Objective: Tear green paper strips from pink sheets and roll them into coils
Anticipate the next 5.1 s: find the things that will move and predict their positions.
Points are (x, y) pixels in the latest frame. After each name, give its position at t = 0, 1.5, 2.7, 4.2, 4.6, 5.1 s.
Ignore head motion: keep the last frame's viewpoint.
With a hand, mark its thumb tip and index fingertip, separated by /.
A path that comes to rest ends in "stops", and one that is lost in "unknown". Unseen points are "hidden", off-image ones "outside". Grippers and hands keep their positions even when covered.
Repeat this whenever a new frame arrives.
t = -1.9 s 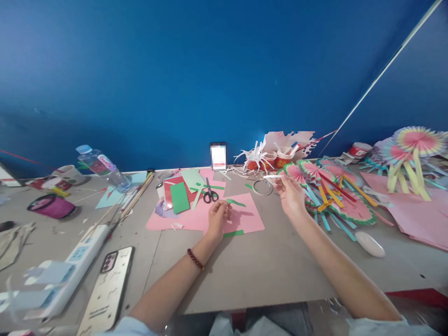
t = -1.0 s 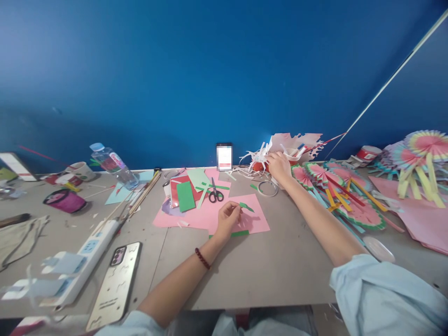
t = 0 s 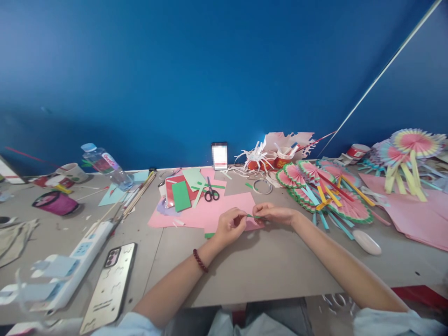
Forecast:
green paper strip: (252, 217) (248, 228) stops
left hand: (247, 217)/(249, 221) (237, 229)/(242, 231) (238, 231)/(243, 231) (239, 234)/(244, 233) stops
right hand: (255, 217)/(258, 219) (252, 228)/(256, 228) (253, 225)/(255, 229) stops

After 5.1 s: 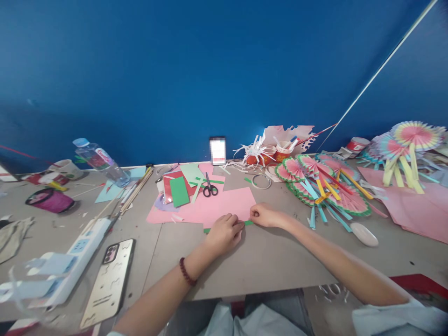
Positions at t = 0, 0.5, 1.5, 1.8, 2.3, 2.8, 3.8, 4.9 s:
left hand: (238, 229)/(242, 228) (238, 230)/(243, 228) (244, 239)/(251, 233) (245, 238)/(250, 233) (245, 239)/(250, 232) (245, 241)/(253, 228) (247, 240)/(254, 229) (235, 243)/(242, 231)
right hand: (252, 218)/(252, 222) (252, 218)/(252, 223) (253, 224)/(255, 225) (255, 224)/(254, 218) (260, 221)/(258, 219) (260, 221)/(257, 219) (262, 224)/(250, 220) (263, 239)/(251, 227)

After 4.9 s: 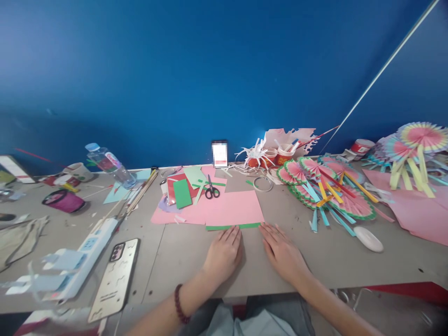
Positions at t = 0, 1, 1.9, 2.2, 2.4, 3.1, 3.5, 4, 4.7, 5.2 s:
pale green paper strip: (199, 194) (200, 188) (186, 191) (186, 189) (197, 190) (218, 191) (224, 194) stops
thin white tape roll: (263, 184) (263, 184) (262, 184) (260, 182) (261, 179) (241, 199) (243, 201) (243, 202) (243, 202) (249, 203)
left hand: (236, 245)/(243, 233) (197, 195)/(201, 190) (189, 190)/(191, 187) (192, 187)/(190, 183) (198, 189)/(202, 188) (233, 208)/(235, 197) (236, 209)/(238, 204) (237, 210)/(238, 202) (236, 209)/(237, 211) (234, 211)/(242, 208)
right hand: (264, 241)/(252, 230) (267, 240)/(258, 221) (267, 190)/(264, 192) (263, 187)/(261, 187) (262, 183)/(263, 185) (244, 211)/(241, 212) (243, 212)/(239, 213) (242, 214)/(239, 213) (243, 213)/(238, 205) (247, 207)/(247, 208)

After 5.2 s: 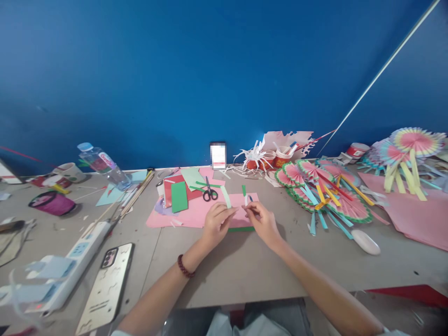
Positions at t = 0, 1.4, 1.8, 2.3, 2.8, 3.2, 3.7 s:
pale green paper strip: (226, 197) (219, 200) (226, 203) (233, 209) (235, 212) stops
thin white tape roll: (249, 205) (243, 221) (243, 215) (246, 217) stops
left hand: (233, 214)/(241, 210) (222, 200)/(222, 202) (227, 202)/(225, 205) (235, 210)/(237, 215) (233, 215)/(235, 223) (233, 215)/(236, 222) unknown
right hand: (246, 209)/(246, 211) (236, 222)/(239, 224) (238, 217)/(240, 220) stops

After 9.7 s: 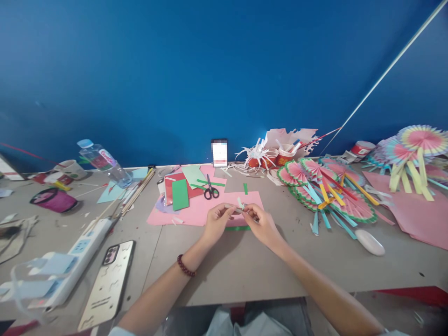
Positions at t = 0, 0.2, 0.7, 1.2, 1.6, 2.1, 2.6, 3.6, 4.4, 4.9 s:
pale green paper strip: (234, 208) (234, 208) (233, 209) (234, 210) (234, 211) (236, 207) (233, 206) (232, 202) (227, 201) (229, 204)

